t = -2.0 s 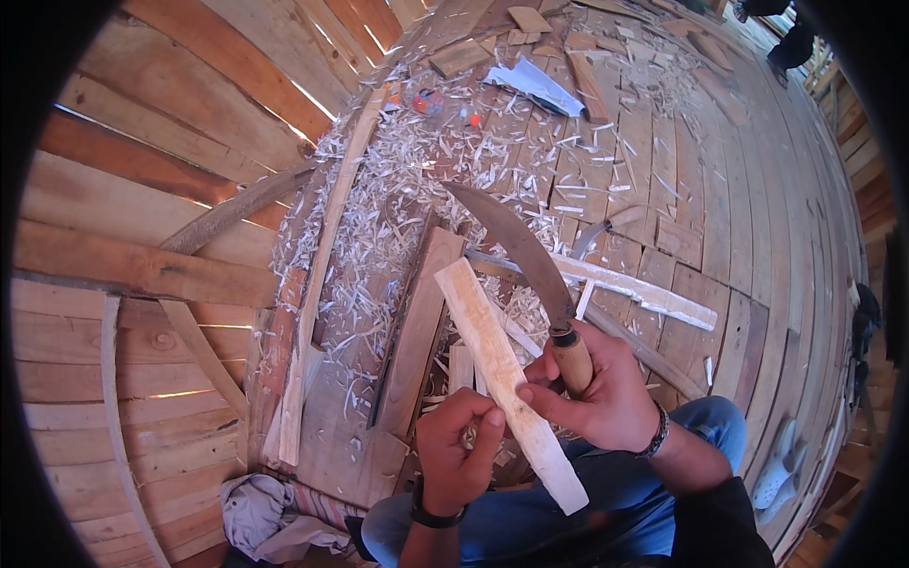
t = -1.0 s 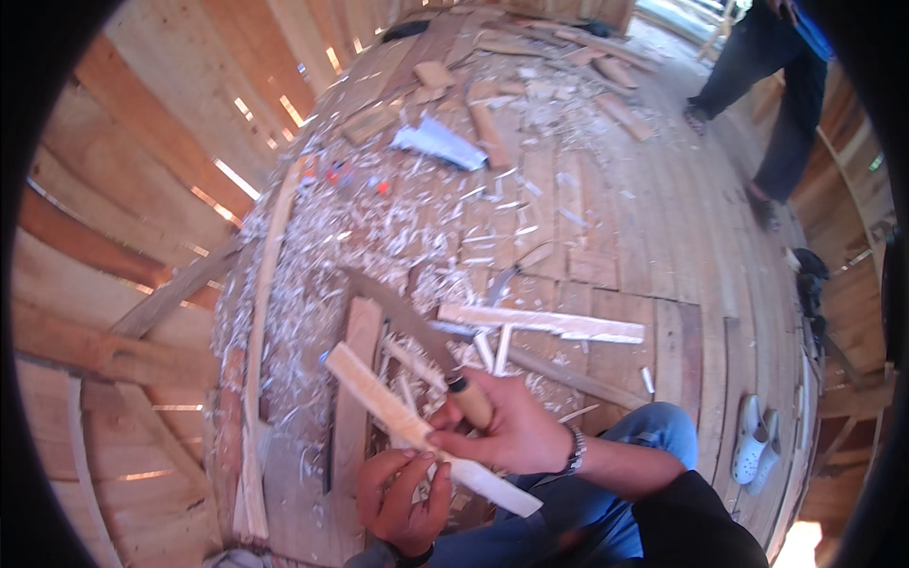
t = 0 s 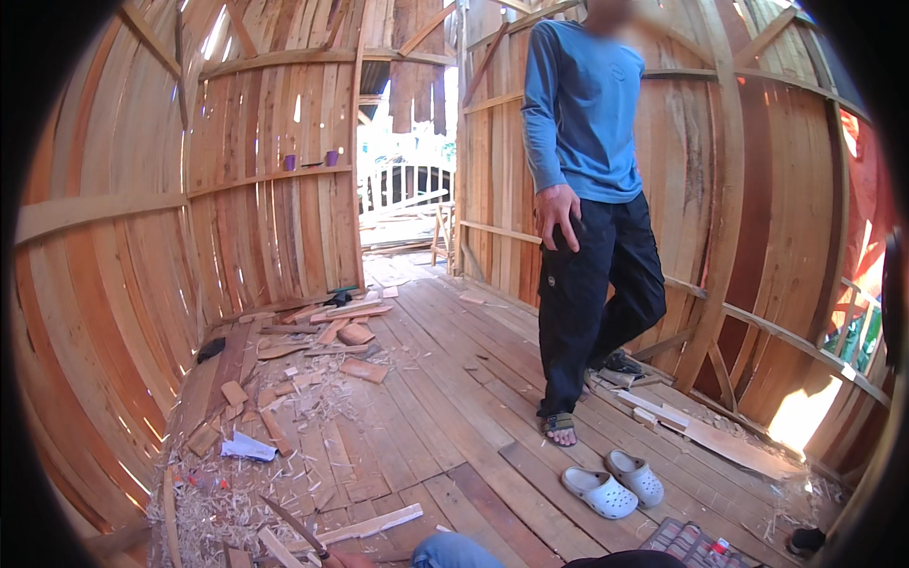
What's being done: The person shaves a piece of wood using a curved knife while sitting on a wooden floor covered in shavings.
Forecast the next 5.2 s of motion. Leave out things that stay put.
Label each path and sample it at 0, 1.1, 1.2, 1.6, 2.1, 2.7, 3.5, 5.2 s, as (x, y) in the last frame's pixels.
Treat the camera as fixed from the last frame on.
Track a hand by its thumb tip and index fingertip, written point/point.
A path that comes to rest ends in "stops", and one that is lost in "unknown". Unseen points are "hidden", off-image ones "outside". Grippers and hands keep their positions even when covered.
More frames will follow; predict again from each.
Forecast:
curved knife with wooden handle: (301, 531) (362, 530) (363, 530) (332, 520) outside outside outside (332, 542)
pale carved wood strip: (281, 550) outside outside outside outside outside outside hidden

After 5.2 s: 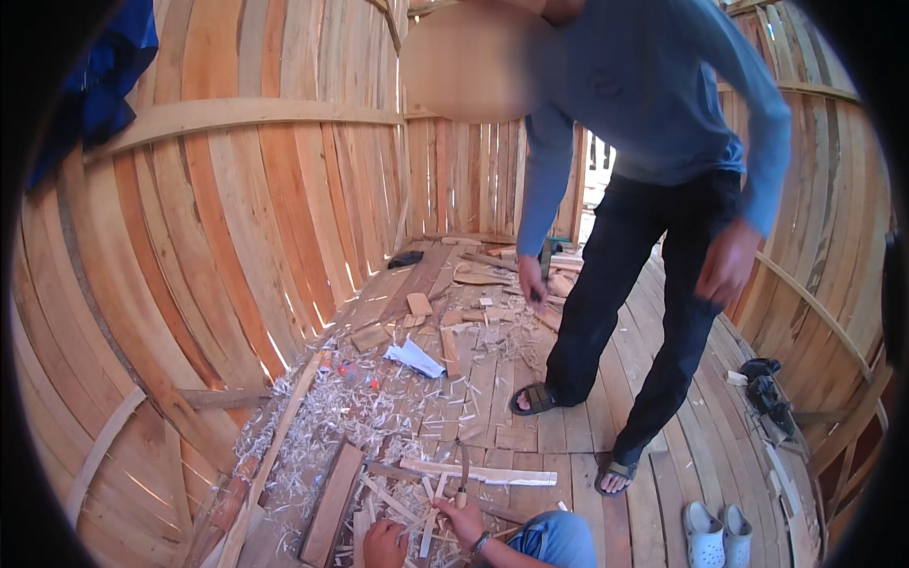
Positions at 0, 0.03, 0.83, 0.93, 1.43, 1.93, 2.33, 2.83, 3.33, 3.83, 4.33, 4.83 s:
curved knife with wooden handle: (464, 476) (468, 475) (442, 481) (446, 478) (418, 506) (425, 496) (423, 497) (440, 487) (448, 483) (409, 526) stops
pale carved wood strip: hidden hidden (355, 515) (356, 513) (371, 517) (371, 516) (364, 510) (374, 507) (368, 515) stops
left hand: (407, 537)/(403, 529) (407, 535)/(403, 528) (351, 519)/(317, 513) (353, 519)/(330, 510) (370, 519)/(367, 513) (374, 521)/(373, 514) (373, 518)/(376, 514) (383, 522)/(380, 513) (375, 522)/(378, 515) (352, 519)/(359, 515) (359, 518)/(366, 514) (367, 520)/(366, 512)
right hand: (435, 501)/(437, 506) (436, 501)/(438, 504) (418, 522)/(426, 517) (419, 518)/(429, 517) (414, 537)/(421, 535) (417, 531)/(422, 530) (415, 530)/(430, 530) (424, 533)/(440, 528) (430, 525)/(445, 520) (431, 540)/(439, 534) (432, 537)/(439, 533) (427, 541)/(434, 556)

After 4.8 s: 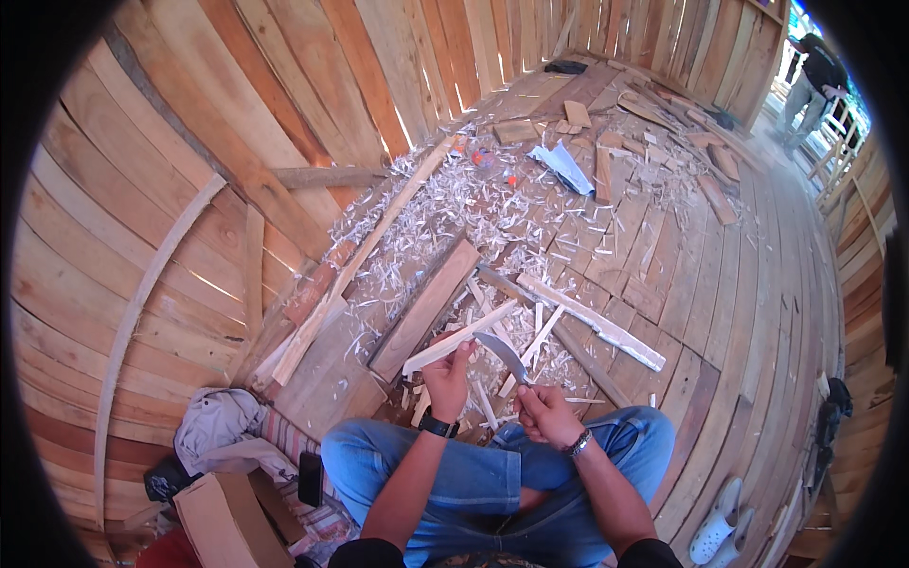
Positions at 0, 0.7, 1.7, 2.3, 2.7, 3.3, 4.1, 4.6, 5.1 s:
curved knife with wooden handle: (511, 362) (529, 358) (527, 353) (521, 359) (538, 371) (508, 368) (541, 368) (517, 363) (536, 362)
pale carved wood strip: (460, 337) (478, 326) (473, 314) (476, 320) (487, 320) (472, 323) (495, 320) (490, 308) (494, 314)
left hand: (465, 344)/(466, 333) (461, 353)/(477, 327) (478, 348)/(489, 338) (486, 353)/(489, 350) (488, 363)/(488, 359) (474, 343)/(467, 321) (484, 360)/(486, 355) (476, 346)/(472, 319) (484, 353)/(486, 345)
right hand: (522, 390)/(520, 410) (538, 389)/(543, 383) (539, 384)/(548, 381) (530, 390)/(539, 384) (545, 386)/(554, 375) (523, 393)/(515, 419) (549, 382)/(563, 375) (535, 385)/(530, 411) (542, 383)/(557, 375)

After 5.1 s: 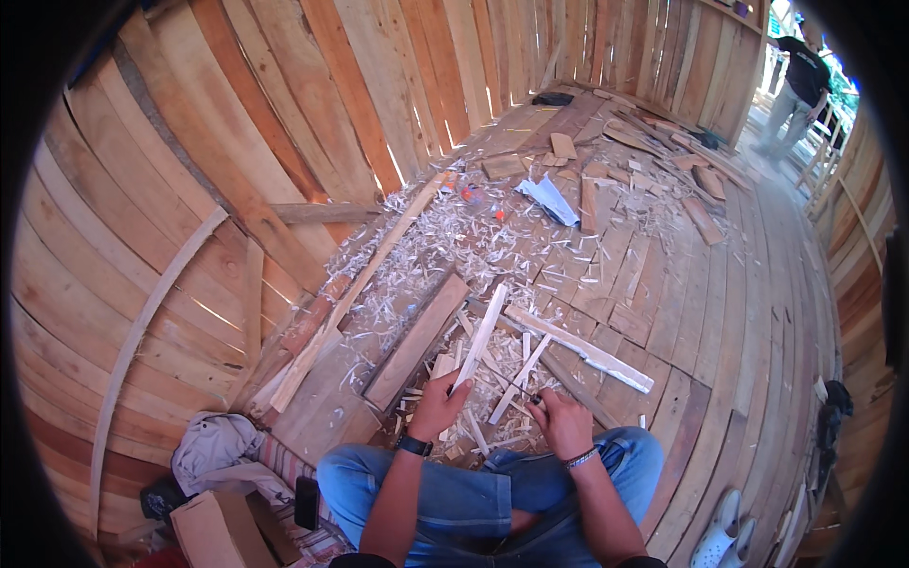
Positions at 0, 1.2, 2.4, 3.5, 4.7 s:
curved knife with wooden handle: (520, 389) (513, 379) (524, 385) (501, 420) (515, 454)
pale carved wood strip: (479, 345) (469, 346) (445, 351) (467, 354) (474, 378)
left hand: (469, 382)/(472, 374) (467, 382)/(477, 370) (446, 392)/(432, 369) (455, 403)/(448, 383) (456, 425)/(454, 404)
right hand: (526, 408)/(541, 401) (524, 415)/(526, 424) (533, 421)/(537, 421) (502, 458)/(510, 461) (530, 483)/(549, 478)

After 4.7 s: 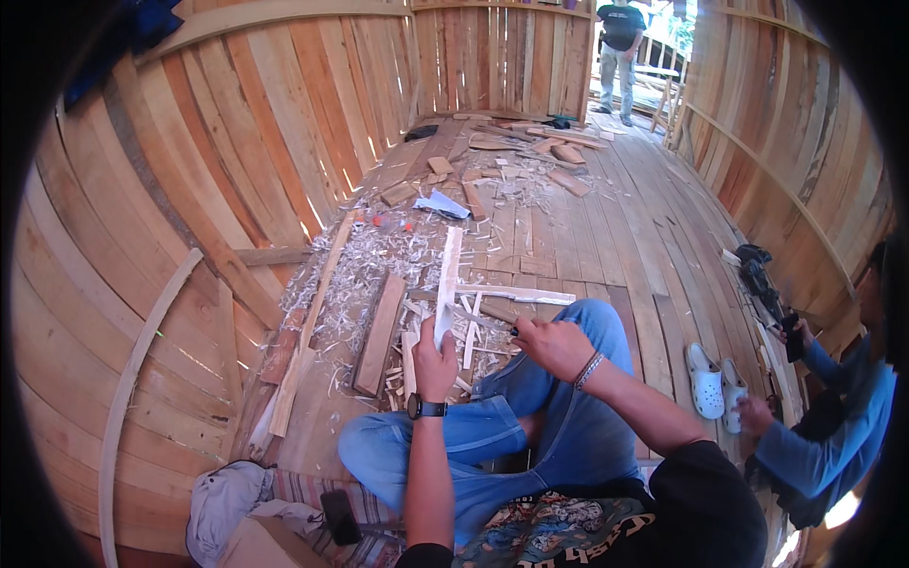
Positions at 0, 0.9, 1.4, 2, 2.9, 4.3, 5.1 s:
curved knife with wooden handle: (497, 325) (483, 339) (465, 271) (469, 282) (466, 317) (478, 313) (468, 321)
pale carved wood strip: (446, 291) (445, 284) (427, 304) (455, 322) (420, 327) (437, 320) (417, 323)
left hand: (447, 333)/(439, 319) (451, 324)/(438, 313) (442, 333)/(439, 325) (475, 344)/(472, 335) (448, 341)/(441, 333) (434, 342)/(430, 333) (444, 339)/(441, 334)
right hand: (518, 342)/(528, 331) (487, 368)/(491, 370) (465, 312)/(477, 310) (463, 322)/(471, 319) (488, 329)/(491, 331) (499, 320)/(506, 328) (485, 324)/(487, 339)

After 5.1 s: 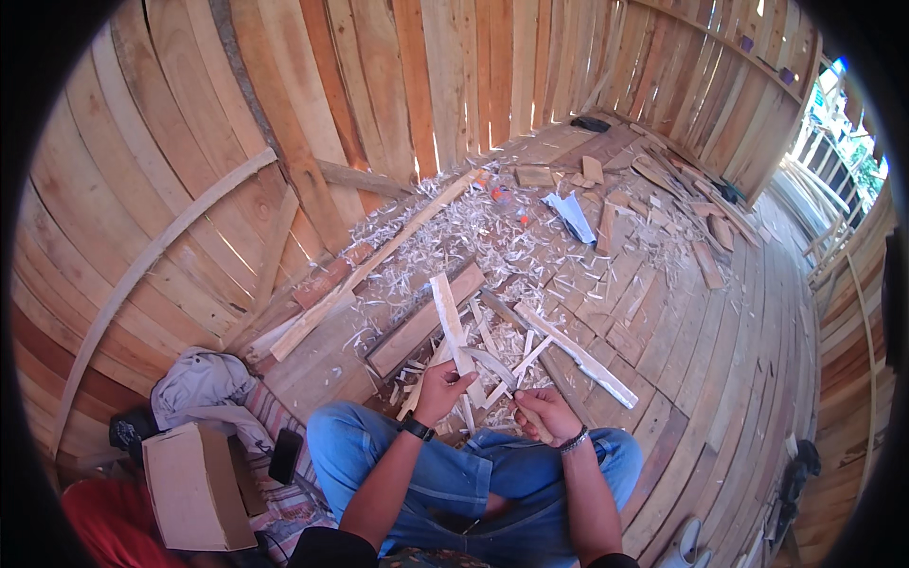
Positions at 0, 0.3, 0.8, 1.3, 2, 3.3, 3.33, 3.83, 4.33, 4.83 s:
curved knife with wooden handle: (506, 378) (485, 375) (491, 366) (559, 341) (548, 345) (547, 346) (549, 346) (546, 339) (547, 250) (487, 306)
pale carved wood strip: (457, 341) (449, 338) (456, 334) (496, 367) (507, 380) (505, 375) (505, 375) (471, 353) (478, 282) (471, 283)
left hand: (473, 376)/(475, 366) (469, 370)/(471, 362) (467, 370)/(473, 363) (488, 402)/(496, 396) (495, 416)/(500, 414) (495, 412)/(505, 403) (496, 410)/(507, 399) (464, 369)/(483, 375) (475, 297)/(493, 292) (455, 316)/(471, 318)
right hand: (519, 393)/(511, 408) (496, 395)/(490, 410) (498, 395)/(503, 401) (514, 380)/(529, 372) (506, 381)/(524, 379) (507, 381)/(525, 377) (508, 381)/(524, 377) (546, 368)/(542, 372) (555, 288)/(563, 287) (504, 325)/(517, 316)

